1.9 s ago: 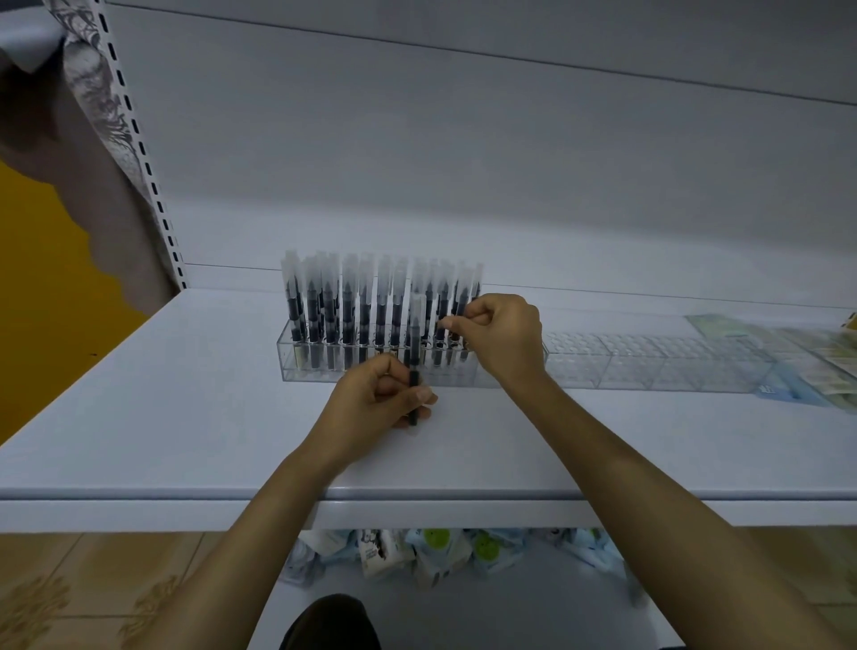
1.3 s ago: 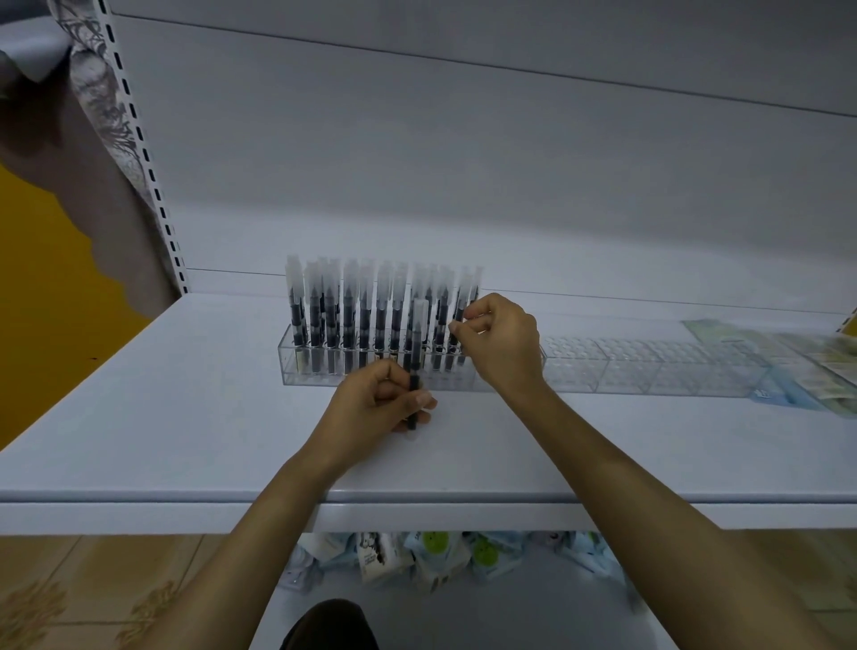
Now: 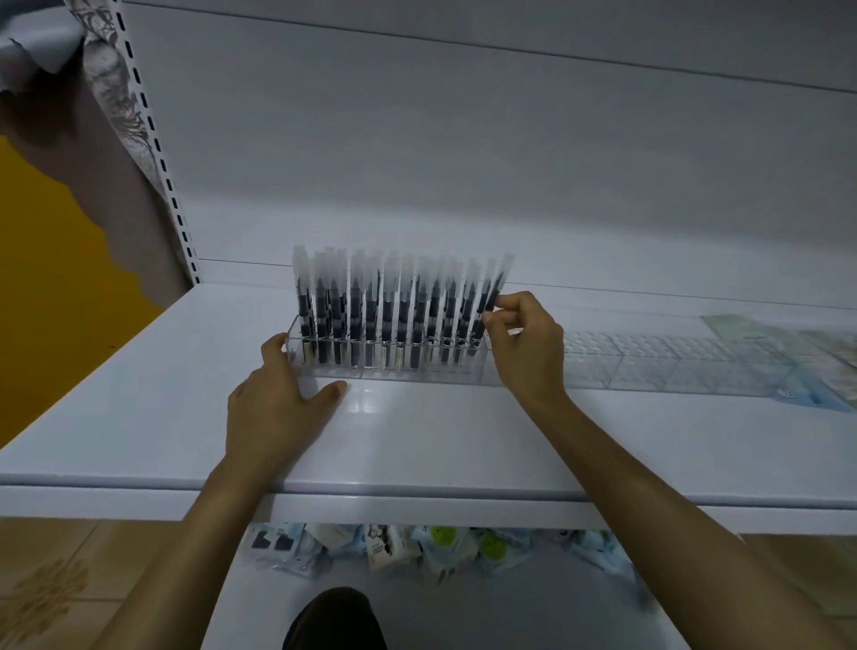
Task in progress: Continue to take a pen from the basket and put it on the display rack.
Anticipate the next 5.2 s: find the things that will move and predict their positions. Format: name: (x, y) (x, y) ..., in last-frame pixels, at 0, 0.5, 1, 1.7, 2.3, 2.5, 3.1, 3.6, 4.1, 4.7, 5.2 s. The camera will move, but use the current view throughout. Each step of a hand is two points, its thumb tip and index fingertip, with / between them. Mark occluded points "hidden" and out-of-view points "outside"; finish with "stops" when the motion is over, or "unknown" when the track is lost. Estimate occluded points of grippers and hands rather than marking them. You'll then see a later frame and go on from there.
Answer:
left hand: (344, 381)/(287, 334) (339, 381)/(287, 336) (330, 400)/(310, 364) outside outside outside outside outside outside outside outside
right hand: (490, 311)/(496, 305) (483, 323)/(485, 318) (524, 449)/(525, 439) outside outside outside outside outside outside outside outside

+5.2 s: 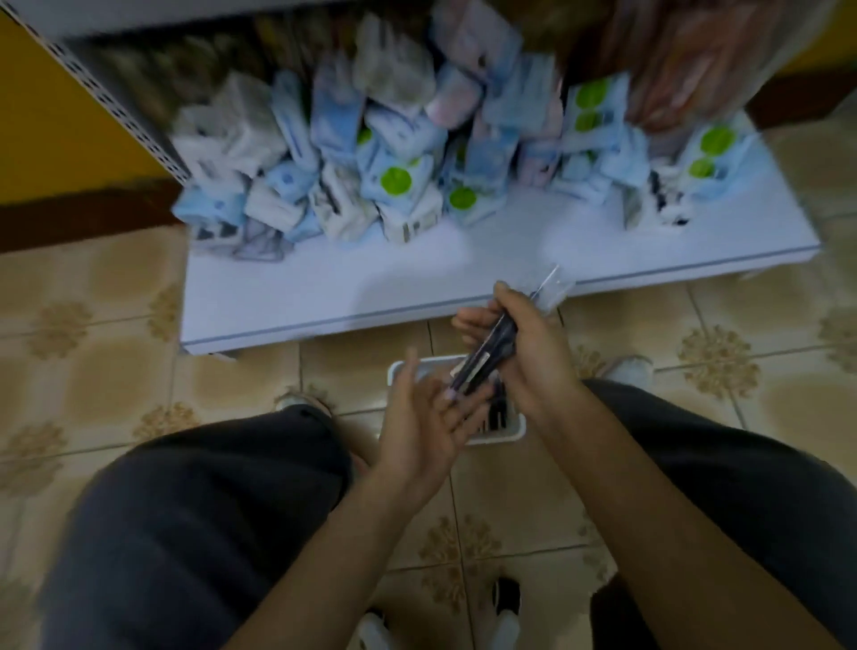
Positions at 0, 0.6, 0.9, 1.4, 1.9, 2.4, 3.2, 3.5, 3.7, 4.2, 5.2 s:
bunch of black pens: (503, 335) (355, 122) hidden hidden hidden outside outside outside hidden outside outside
left hand: (427, 349)/(477, 366) (325, 181)/(420, 295) unknown
right hand: (493, 288)/(484, 306) (233, 45)/(205, 145) unknown

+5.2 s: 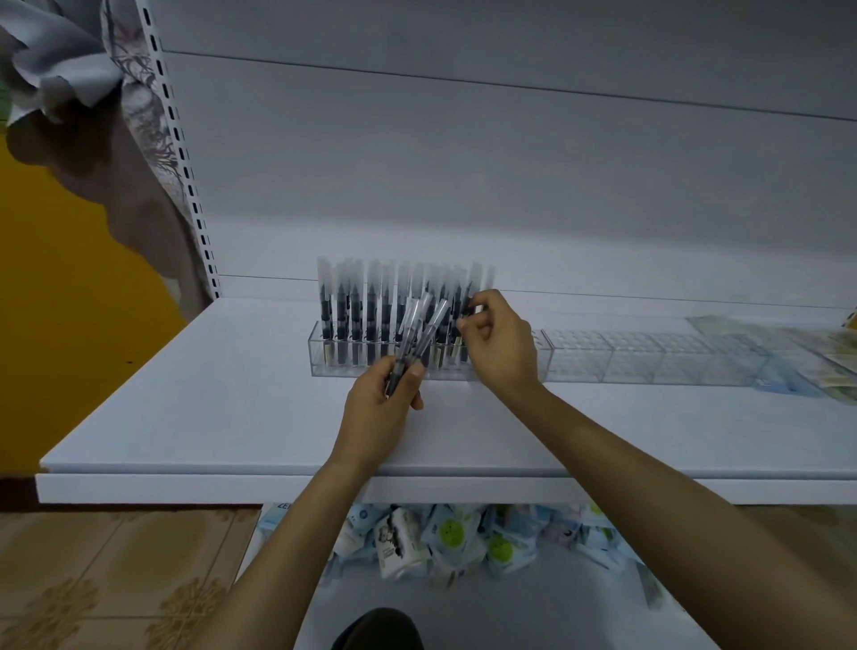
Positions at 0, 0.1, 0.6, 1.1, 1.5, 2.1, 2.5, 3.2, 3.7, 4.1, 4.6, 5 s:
bunch of black pens: (412, 346) (412, 346) (412, 346) (431, 338) (434, 332) (428, 337) (418, 335) (423, 333) (440, 332) hidden hidden hidden
black pen with clear cap: hidden hidden hidden (458, 339) (470, 331) (500, 284) (485, 285) (473, 316) hidden hidden hidden hidden
black pen with clear cap: hidden hidden hidden hidden hidden hidden hidden hidden hidden (534, 292) (494, 309) (487, 319)
left hand: (419, 362)/(416, 386) (419, 362)/(417, 387) (419, 362)/(417, 387) (436, 361)/(450, 369) (436, 355)/(448, 351) (429, 369)/(440, 368) (419, 357)/(434, 354) (421, 357)/(436, 359) (424, 363)/(439, 382) (428, 370)/(437, 361) (423, 367)/(435, 357) (434, 380)/(435, 363)
right hand: (462, 316)/(469, 304) (461, 318)/(466, 306) (455, 330)/(464, 317) (440, 350)/(447, 375) (467, 328)/(454, 322) (479, 284)/(501, 299) (463, 282)/(489, 293) (453, 329)/(479, 330) (437, 361)/(435, 359) (535, 295)/(539, 284) (502, 310)/(502, 300) (491, 324)/(496, 317)

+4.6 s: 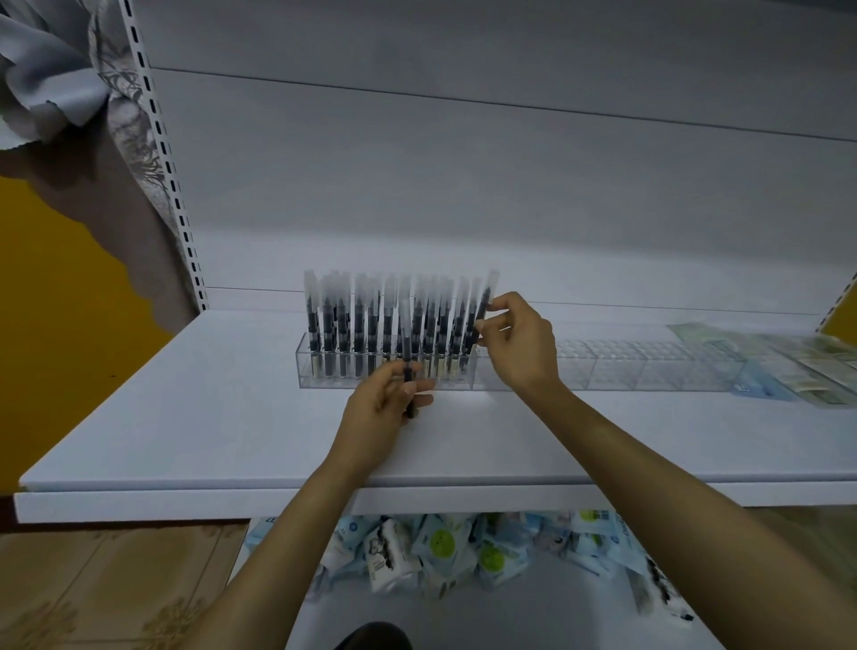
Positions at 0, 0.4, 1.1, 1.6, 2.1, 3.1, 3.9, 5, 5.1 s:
black pen with clear cap: (407, 359) (422, 368) (489, 334) (506, 295) (492, 298) (484, 322) (487, 333) hidden hidden
left hand: (410, 378)/(422, 367) (421, 390)/(422, 373) (409, 387)/(392, 340) (363, 402)/(299, 349) (364, 403)/(307, 348) (365, 403)/(306, 348) (389, 417)/(375, 379) outside outside
right hand: (487, 320)/(488, 311) (477, 334)/(482, 327) (472, 341)/(467, 333) (498, 298)/(504, 292) (484, 308)/(490, 303) (476, 337)/(484, 336) (560, 416)/(558, 413) outside outside

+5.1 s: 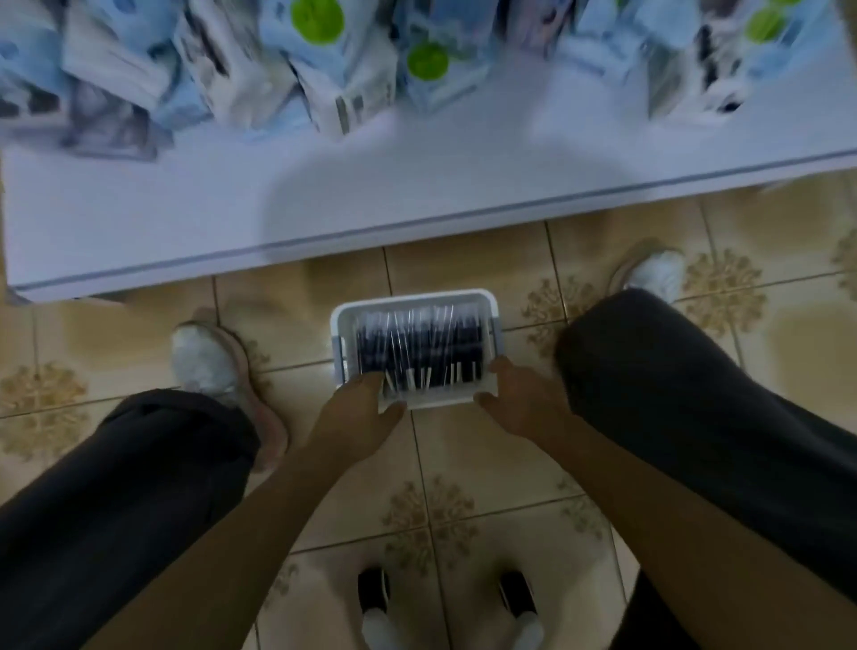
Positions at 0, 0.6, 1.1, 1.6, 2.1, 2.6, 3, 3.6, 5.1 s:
bunch of black pens: hidden (425, 348) (417, 342) (458, 311) hidden hidden hidden hidden hidden
left hand: (399, 399)/(386, 389) (436, 366)/(417, 368) (426, 356)/(419, 367) (483, 329)/(470, 381) unknown
right hand: (476, 389)/(490, 362) (436, 368)/(443, 368) (446, 364)/(446, 355) (432, 255)/(397, 296) unknown

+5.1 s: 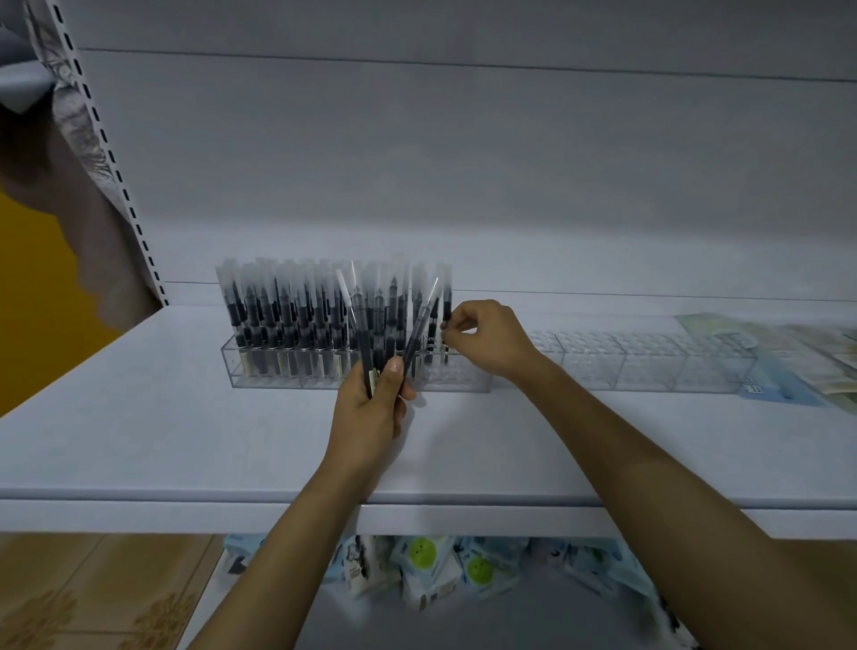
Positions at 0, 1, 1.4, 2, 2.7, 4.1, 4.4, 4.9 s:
black pen with clear cap: hidden (452, 336) (499, 269) (487, 284) (461, 315) stops
black pen with clear cap: hidden hidden hidden hidden hidden (497, 282) (476, 301) (478, 304)
left hand: (395, 355)/(402, 376) (412, 359)/(427, 393) (410, 363)/(428, 384) (410, 360)/(427, 379) (411, 363)/(425, 385) (402, 355)/(429, 368) stops
right hand: (447, 331)/(447, 332) (428, 336)/(453, 349) (485, 287)/(487, 277) (477, 299)/(478, 291) (450, 329)/(458, 327) (491, 295)/(497, 280) (468, 325)/(474, 318) (469, 326)/(476, 322)

